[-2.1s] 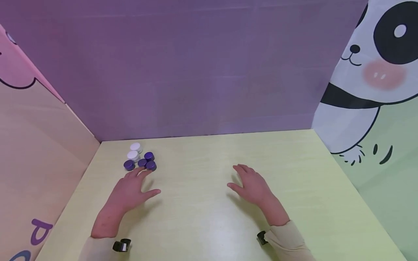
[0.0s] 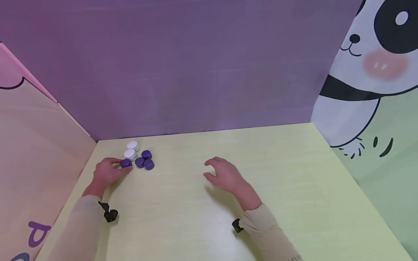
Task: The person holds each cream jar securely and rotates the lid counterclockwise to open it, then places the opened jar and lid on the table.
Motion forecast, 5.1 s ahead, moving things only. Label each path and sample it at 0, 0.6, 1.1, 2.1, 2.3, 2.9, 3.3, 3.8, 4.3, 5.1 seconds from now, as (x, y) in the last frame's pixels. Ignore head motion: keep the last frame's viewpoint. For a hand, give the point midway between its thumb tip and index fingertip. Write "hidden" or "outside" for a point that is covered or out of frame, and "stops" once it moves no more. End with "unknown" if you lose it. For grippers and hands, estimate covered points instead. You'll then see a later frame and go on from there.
small purple cream jar: (126, 165) (126, 166) (140, 165) (183, 165) (193, 168) (205, 175) (209, 177) stops
purple jar lid: (125, 162) (125, 163) (140, 163) (186, 163) (196, 167) (209, 174) (214, 177) (215, 175) (215, 176) (212, 175)
left hand: (125, 164) (126, 164) (138, 162) (182, 164) (191, 168) (203, 175) (207, 178) stops
right hand: (200, 168) (195, 168) (198, 166) (208, 166) (209, 165) (209, 172) (209, 177) (207, 177) stops

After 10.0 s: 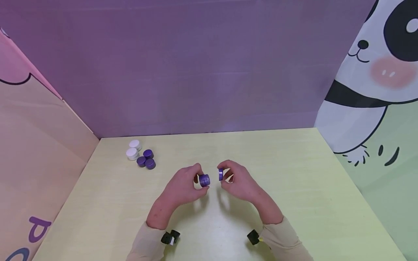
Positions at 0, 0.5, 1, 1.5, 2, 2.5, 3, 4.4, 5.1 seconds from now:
small purple cream jar: (204, 181) (203, 179) (202, 181) (200, 183) (200, 183) (200, 185) (199, 185) (202, 184) (205, 161)
purple jar lid: (221, 174) (228, 168) (247, 159) (262, 148) (266, 145) (264, 147) (264, 149) hidden (265, 150)
left hand: (199, 182) (201, 179) (199, 182) (197, 182) (197, 183) (196, 184) (196, 186) (198, 184) (202, 161)
right hand: (213, 174) (222, 167) (239, 158) (254, 148) (258, 146) (257, 148) (257, 150) (240, 152) (225, 173)

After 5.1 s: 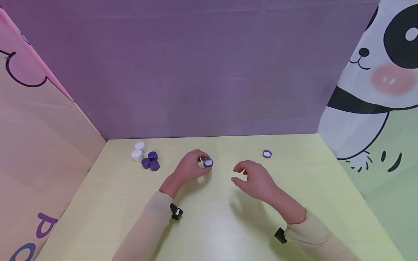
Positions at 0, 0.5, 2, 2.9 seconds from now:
small purple cream jar: (208, 163) (208, 151) stops
left hand: (205, 163) (205, 150) (202, 149) (171, 139)
right hand: (227, 175) (217, 185) (214, 190) (213, 191)

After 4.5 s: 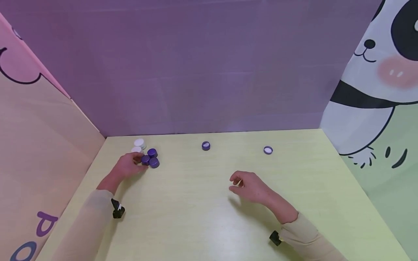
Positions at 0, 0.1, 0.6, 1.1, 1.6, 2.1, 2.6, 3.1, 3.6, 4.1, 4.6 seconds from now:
small purple cream jar: (146, 160) (145, 160) (142, 160) (141, 156) (157, 155) (183, 162) (202, 167) (213, 173) (219, 177) (215, 178) (214, 178)
purple jar lid: (146, 158) (145, 158) (142, 158) (141, 153) (158, 152) (185, 160) (206, 167) (217, 172) (224, 175) (220, 176) (219, 177)
left hand: (142, 161) (143, 161) (140, 160) (139, 155) (155, 154) (180, 160) (199, 167) (210, 172) (215, 175) (214, 177) (212, 178)
right hand: (224, 184) (225, 184) (227, 184) (231, 176) (232, 171) (231, 170) (221, 169) (216, 174) (215, 175) (212, 177) (210, 178)

